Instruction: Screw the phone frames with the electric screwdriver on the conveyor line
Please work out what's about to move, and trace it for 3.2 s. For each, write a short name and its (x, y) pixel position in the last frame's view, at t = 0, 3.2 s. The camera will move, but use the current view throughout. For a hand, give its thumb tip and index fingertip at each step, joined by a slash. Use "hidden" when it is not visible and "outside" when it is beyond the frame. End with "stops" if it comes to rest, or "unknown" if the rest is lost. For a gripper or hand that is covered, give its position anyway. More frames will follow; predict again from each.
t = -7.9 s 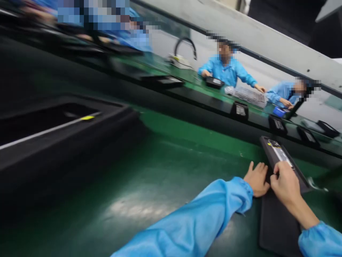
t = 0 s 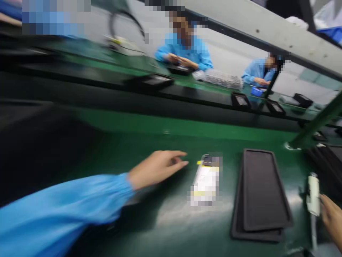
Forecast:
white electric screwdriver: (314, 194) (269, 200)
left hand: (193, 162)/(191, 157) (221, 198)/(226, 195)
right hand: (325, 204)/(321, 194) (253, 196)/(249, 189)

